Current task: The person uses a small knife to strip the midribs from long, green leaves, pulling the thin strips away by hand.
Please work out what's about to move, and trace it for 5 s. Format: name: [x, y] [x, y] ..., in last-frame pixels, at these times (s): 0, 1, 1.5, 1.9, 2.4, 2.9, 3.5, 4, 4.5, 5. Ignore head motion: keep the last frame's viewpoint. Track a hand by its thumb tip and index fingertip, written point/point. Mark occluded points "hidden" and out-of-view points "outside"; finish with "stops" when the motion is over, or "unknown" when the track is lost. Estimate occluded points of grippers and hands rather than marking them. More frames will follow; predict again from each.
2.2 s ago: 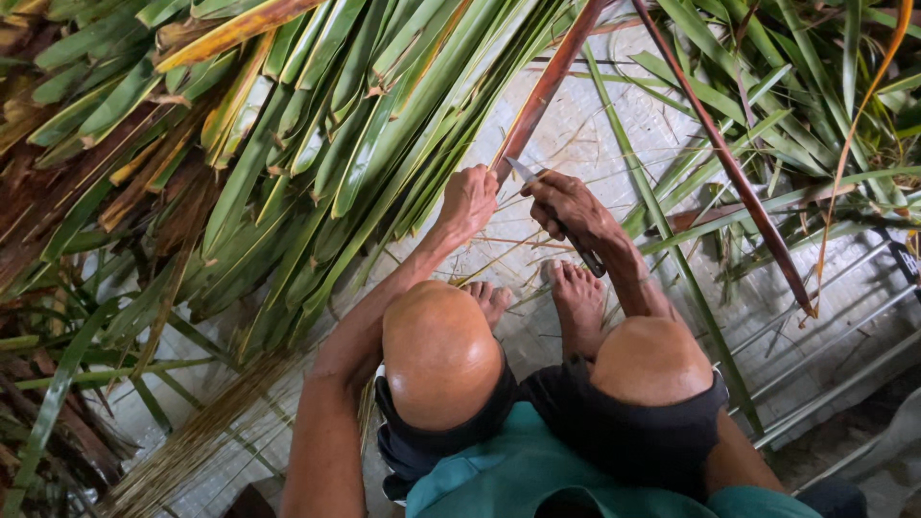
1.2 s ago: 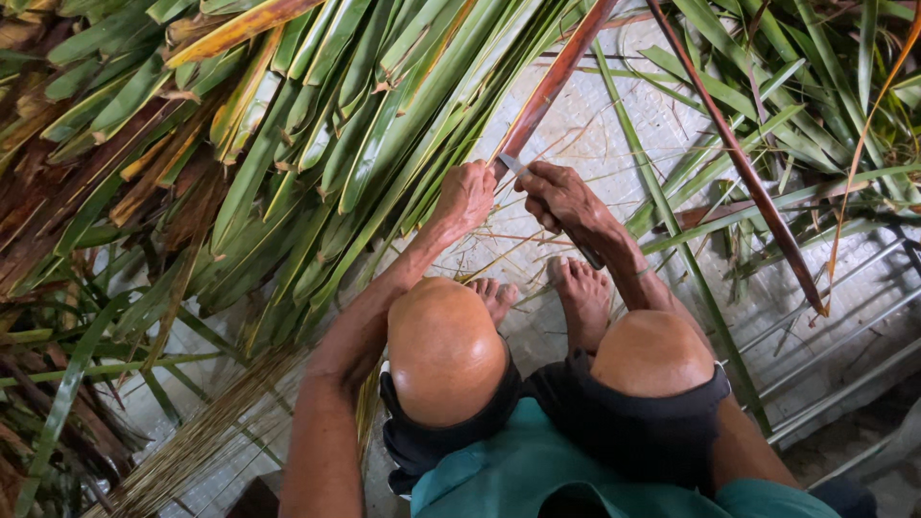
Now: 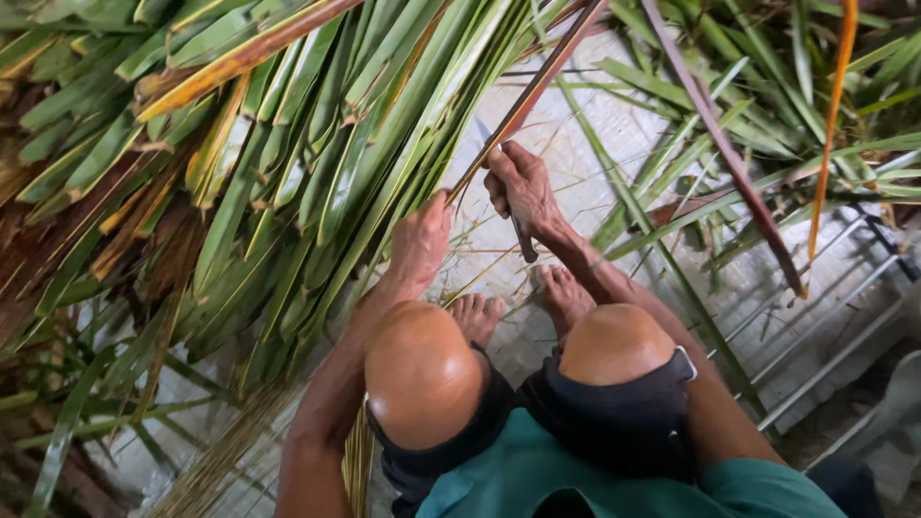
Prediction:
small knife with dark handle: [517, 219] [535, 191] [527, 215] [564, 195] [609, 171] [641, 104] [530, 209] [539, 224] [568, 183] [556, 188]
long reddish-brown palm leaf: [544, 79] [485, 133] [537, 118] [802, 117] [833, 126] stops
thin leaf midrib: hidden [460, 51] [453, 88] [308, 123] [471, 118] [599, 82] [572, 69] [611, 87] [598, 93] [586, 85]
left hand: [450, 215]/[448, 198] [485, 126]/[477, 126] [465, 92]/[474, 97] [279, 75]/[292, 77] [486, 130]/[485, 132] [488, 193]/[486, 203] [498, 181]/[504, 192] [502, 209]/[504, 215] [487, 220]/[486, 237] [479, 220]/[481, 223]
right hand: [498, 156]/[493, 174] [506, 185]/[508, 179] [500, 168]/[503, 170] [795, 113]/[808, 97] [579, 184]/[581, 171] [629, 71]/[614, 95] [518, 197]/[501, 168] [528, 217]/[507, 189] [563, 170]/[558, 140] [553, 173]/[548, 142]

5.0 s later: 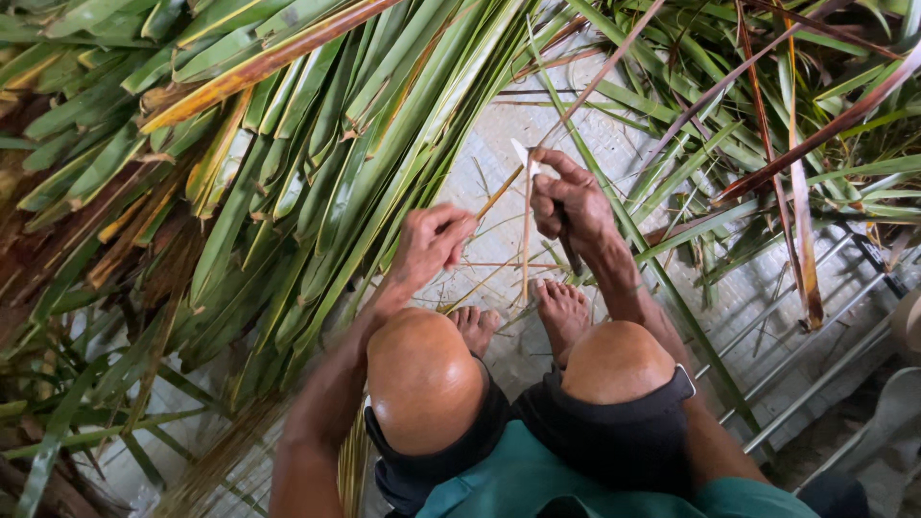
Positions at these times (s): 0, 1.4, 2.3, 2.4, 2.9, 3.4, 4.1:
small knife with dark handle: [550, 201] [648, 152] [530, 239] [530, 240] [569, 215] [635, 166] [571, 195]
thin leaf midrib: [578, 104] [480, 119] [601, 130] [604, 123] [599, 121] [520, 199] [485, 112]
left hand: [474, 232]/[477, 235] [422, 236]/[425, 243] [500, 226]/[496, 227] [502, 229]/[498, 231] [486, 237]/[483, 245] [425, 283]/[418, 293] [439, 225]/[436, 232]
right hand: [547, 187]/[542, 157] [649, 151]/[643, 140] [522, 237]/[509, 210] [522, 239]/[511, 214] [559, 203]/[557, 168] [638, 136]/[642, 109] [576, 197]/[569, 150]

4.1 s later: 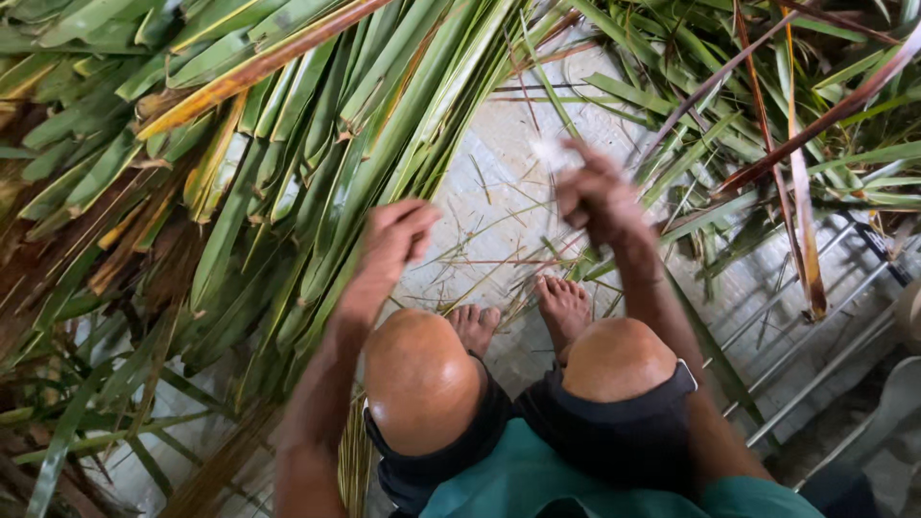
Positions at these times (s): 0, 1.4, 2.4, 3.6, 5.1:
small knife with dark handle: [570, 190] [617, 188] [572, 164] [587, 164] [608, 153]
thin leaf midrib: [482, 108] [147, 146] [578, 124] [547, 135] [506, 190]
left hand: [438, 223]/[436, 230] [319, 213]/[318, 223] [464, 217]/[468, 224] [443, 261]/[450, 270] [421, 277]/[429, 273]
right hand: [575, 192]/[568, 145] [618, 155]/[612, 132] [569, 143]/[557, 138] [587, 136]/[582, 105] [610, 135]/[611, 119]

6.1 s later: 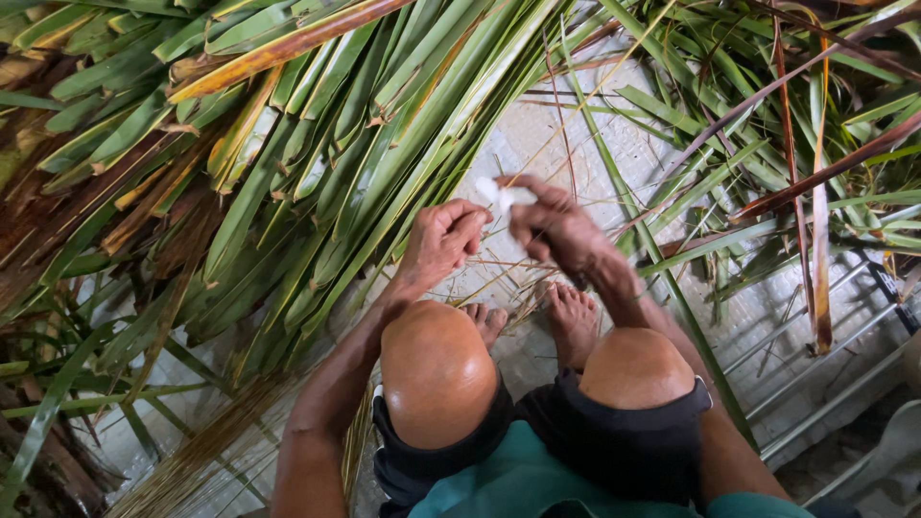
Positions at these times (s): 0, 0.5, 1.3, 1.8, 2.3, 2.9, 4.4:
small knife with dark handle: [525, 223] [560, 214] [535, 222] [598, 188] [644, 181] [532, 232] [741, 154]
thin leaf midrib: [568, 122] [588, 124] [572, 114] [580, 133] [546, 171] [561, 136] [407, 276]
left hand: [484, 224]/[487, 239] [467, 237]/[476, 236] [494, 206]/[497, 220] [458, 247]/[461, 260] [476, 237]/[477, 248] [500, 210]/[496, 236] [392, 317]/[383, 332]
right hand: [523, 217]/[509, 186] [554, 193]/[545, 165] [529, 213]/[522, 180] [594, 167]/[595, 131] [643, 154]/[647, 128] [524, 224]/[512, 195] [696, 153]/[732, 127]

